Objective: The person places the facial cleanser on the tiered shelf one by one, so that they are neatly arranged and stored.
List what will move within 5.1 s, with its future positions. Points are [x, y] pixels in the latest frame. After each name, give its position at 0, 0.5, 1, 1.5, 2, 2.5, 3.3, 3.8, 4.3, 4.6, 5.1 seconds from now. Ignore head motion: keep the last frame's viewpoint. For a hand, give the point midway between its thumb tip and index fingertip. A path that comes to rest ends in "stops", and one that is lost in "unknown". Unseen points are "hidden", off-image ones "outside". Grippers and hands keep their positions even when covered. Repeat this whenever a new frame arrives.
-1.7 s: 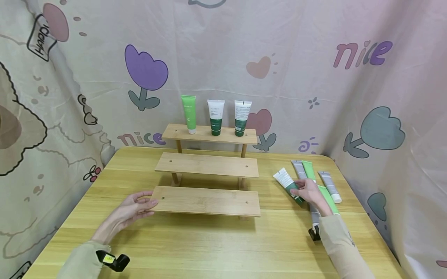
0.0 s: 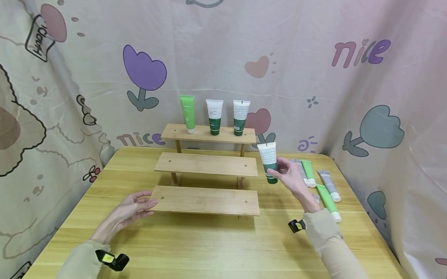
white and dark green cleanser tube: [270, 163] [258, 158] [246, 153] [232, 149] [215, 149] [204, 148] [191, 147] [185, 146] stops
right hand: [266, 166] [255, 161] [241, 155] [226, 152] [210, 151] [198, 150] [185, 149] [179, 148] [178, 149] [178, 149] [190, 151]

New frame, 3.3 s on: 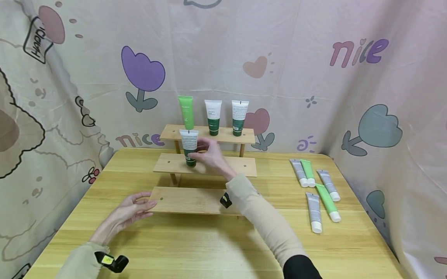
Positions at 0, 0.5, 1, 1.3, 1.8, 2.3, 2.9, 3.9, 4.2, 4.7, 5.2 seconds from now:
right hand: [184, 149] [178, 149] [177, 149] [177, 150] [189, 152] [224, 162] [270, 173] [293, 180] [294, 181] stops

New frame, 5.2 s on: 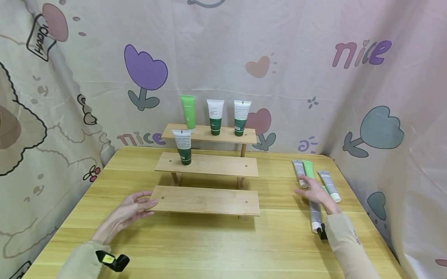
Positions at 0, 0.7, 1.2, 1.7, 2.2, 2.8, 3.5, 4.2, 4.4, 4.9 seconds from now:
gray cleanser tube with white cap: [300, 173] [295, 174] [293, 180] [292, 181] [288, 181] [285, 183] [283, 182] [282, 172] [280, 169] [276, 162]
right hand: [295, 185] [295, 186] [294, 188] [289, 187] [289, 188] [286, 189] [284, 187] [283, 179] [280, 177] [274, 169]

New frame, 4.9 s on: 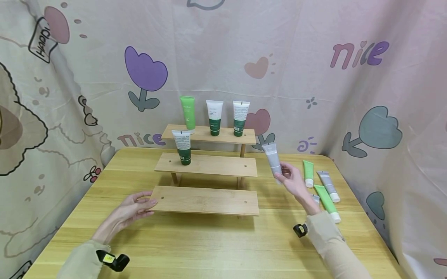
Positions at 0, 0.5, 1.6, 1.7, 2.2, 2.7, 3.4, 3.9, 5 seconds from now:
gray cleanser tube with white cap: [274, 162] [264, 158] [237, 152] [236, 152] [226, 150] [217, 150] [211, 148] stops
right hand: [273, 169] [262, 166] [230, 159] [228, 159] [219, 156] [211, 156] [206, 154] [205, 154] [230, 162]

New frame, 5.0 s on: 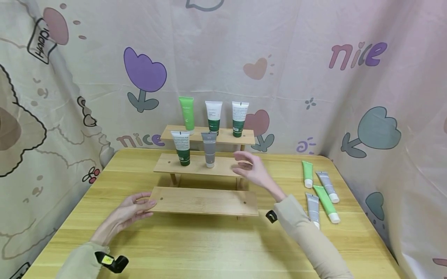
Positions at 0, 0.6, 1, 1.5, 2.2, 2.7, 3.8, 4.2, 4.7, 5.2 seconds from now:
gray cleanser tube with white cap: [314, 211] [314, 211] [314, 211] [314, 211] [309, 213] [307, 213] [306, 212] [304, 210] [303, 203] [302, 196]
right hand: [229, 163] [264, 175] [287, 186] [300, 196] [305, 204] [303, 204] [303, 213] [303, 211] [301, 205] [301, 199]

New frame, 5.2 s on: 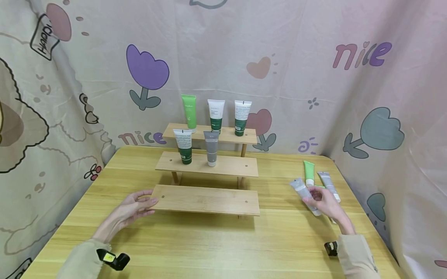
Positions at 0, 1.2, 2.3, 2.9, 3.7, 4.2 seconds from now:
gray cleanser tube with white cap: [306, 197] [301, 185] [289, 173] [280, 164] [270, 155] [263, 151]
right hand: [302, 198] [297, 186] [286, 174] [276, 164] [265, 155] [258, 153]

